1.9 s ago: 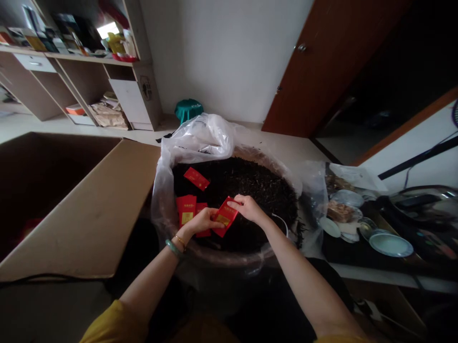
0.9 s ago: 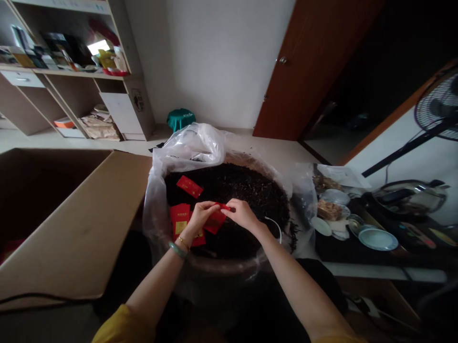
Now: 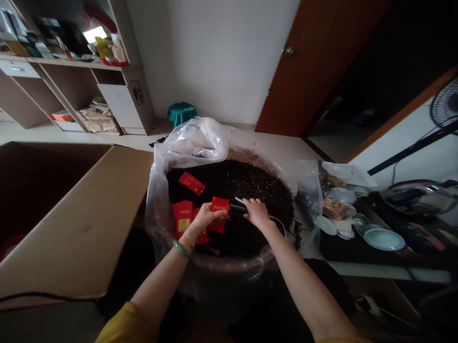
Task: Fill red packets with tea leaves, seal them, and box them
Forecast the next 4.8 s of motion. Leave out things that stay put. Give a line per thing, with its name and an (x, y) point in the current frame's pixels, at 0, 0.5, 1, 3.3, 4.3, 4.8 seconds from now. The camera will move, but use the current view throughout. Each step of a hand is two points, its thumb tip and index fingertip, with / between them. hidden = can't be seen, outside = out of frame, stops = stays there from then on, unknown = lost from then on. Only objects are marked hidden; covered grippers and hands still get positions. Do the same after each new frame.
red tea packet: (219, 214) (219, 215) (220, 220) hidden (201, 191) (201, 191)
black handheld heat sealer: (242, 206) (237, 200) (229, 205) (241, 205) (258, 204) (258, 204)
right hand: (245, 214)/(242, 202) (238, 210)/(236, 196) (230, 212)/(229, 205) (241, 213)/(241, 202) (233, 208)/(229, 199) (215, 222)/(207, 212)

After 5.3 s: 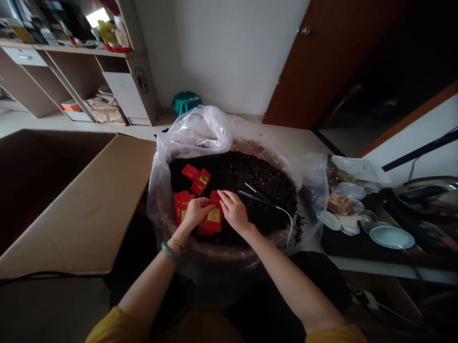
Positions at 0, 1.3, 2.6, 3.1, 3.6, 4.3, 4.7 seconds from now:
red tea packet: (213, 213) (217, 208) (225, 201) (226, 203) (222, 205) (218, 201) (214, 197)
left hand: (216, 205)/(212, 206) (220, 210)/(219, 202) (222, 209)/(222, 192) (225, 211)/(226, 194) (221, 213)/(223, 194) (218, 207)/(219, 193) (215, 201)/(214, 190)
right hand: (222, 200)/(214, 190) (228, 201)/(227, 202) (227, 190)/(224, 200) (229, 191)/(223, 201) (226, 191)/(213, 203) (236, 183)/(221, 201) (236, 235)/(231, 206)

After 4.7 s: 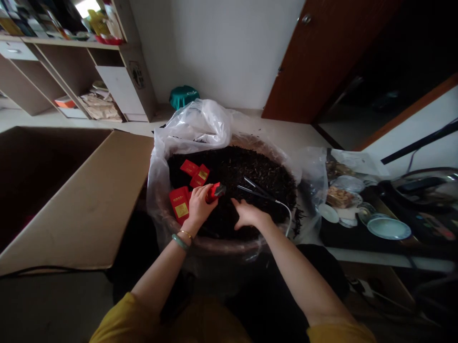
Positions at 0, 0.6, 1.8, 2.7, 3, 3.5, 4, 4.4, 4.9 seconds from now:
handful of dark tea leaves: hidden hidden hidden hidden hidden (224, 202) (234, 187) (221, 189) hidden
left hand: (215, 197)/(213, 185) (214, 197)/(212, 185) (220, 205)/(218, 191) (217, 200)/(213, 188) (217, 199)/(212, 188) (216, 199)/(211, 187) (221, 205)/(218, 191) stops
right hand: (236, 229)/(231, 201) (223, 222)/(216, 216) (224, 192)/(223, 181) (231, 221)/(222, 196) (229, 221)/(231, 192) (229, 212)/(222, 208) (230, 189)/(229, 183) (226, 192)/(218, 181) (224, 198)/(218, 186)

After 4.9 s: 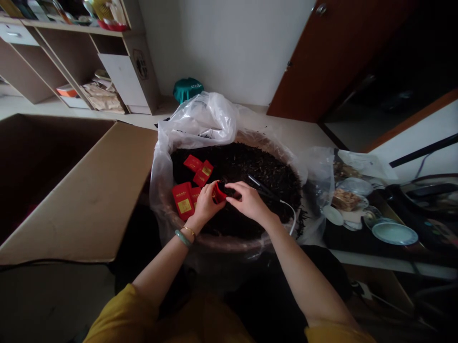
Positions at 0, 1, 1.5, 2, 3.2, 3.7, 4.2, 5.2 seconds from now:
red tea packet: (218, 193) (221, 193) (219, 200) (220, 200) (221, 200) (222, 199) stops
left hand: (223, 200)/(218, 181) (223, 199)/(224, 186) (215, 199)/(214, 197) (216, 202)/(216, 199) (220, 203)/(220, 197) (217, 192)/(219, 183) (220, 192)/(220, 182) (216, 189)/(223, 177)
right hand: (229, 195)/(222, 183) (229, 198)/(227, 200) (236, 195)/(230, 197) (223, 203)/(224, 202) (223, 203)/(221, 201) (228, 192)/(224, 184) (230, 190)/(228, 189) (230, 198)/(221, 194)

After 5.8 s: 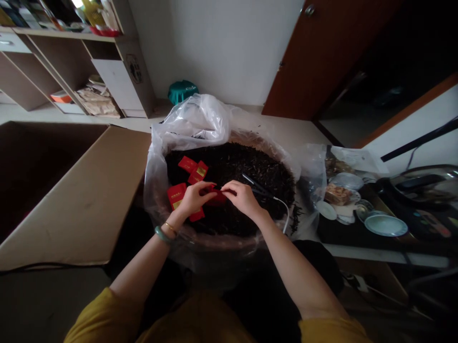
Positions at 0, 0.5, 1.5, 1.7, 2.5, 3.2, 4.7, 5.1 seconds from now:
red tea packet: (217, 197) (218, 203) (217, 201) (218, 206) (218, 205) (213, 201) (186, 165) (186, 165)
black handheld heat sealer: (258, 187) (258, 187) (245, 176) (228, 189) (228, 190) (237, 180) (246, 184) (246, 184)
left hand: (216, 193)/(215, 184) (221, 190)/(218, 189) (227, 199)/(225, 195) (230, 203)/(227, 199) (230, 203)/(228, 198) (222, 191)/(219, 191) (188, 182)/(185, 175) (192, 195)/(196, 194)
right hand: (223, 191)/(219, 191) (221, 188)/(221, 190) (242, 186)/(241, 175) (231, 197)/(228, 186) (231, 195)/(227, 188) (239, 189)/(237, 179) (233, 190)/(230, 189) (230, 194)/(227, 194)

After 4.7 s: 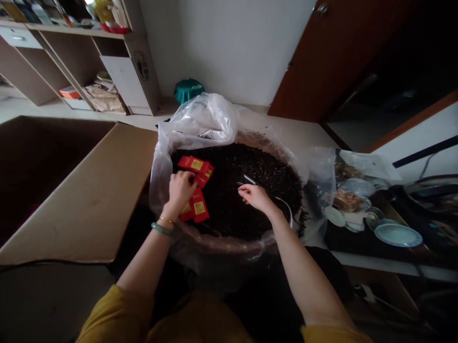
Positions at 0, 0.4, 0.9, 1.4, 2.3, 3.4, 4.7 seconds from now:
red tea packet: (199, 206) (199, 206) (205, 213) (215, 202) (228, 196) (231, 192) (212, 187)
left hand: (194, 182)/(191, 175) (197, 195)/(201, 194) (209, 204)/(206, 197) (217, 195)/(216, 194) (221, 193)/(220, 192) (221, 193)/(215, 175) (215, 193)/(212, 182)
right hand: (239, 192)/(236, 191) (236, 196)/(233, 195) (219, 206)/(217, 192) (227, 191)/(223, 181) (229, 189)/(230, 197) (233, 183)/(223, 186) (245, 178)/(232, 185)

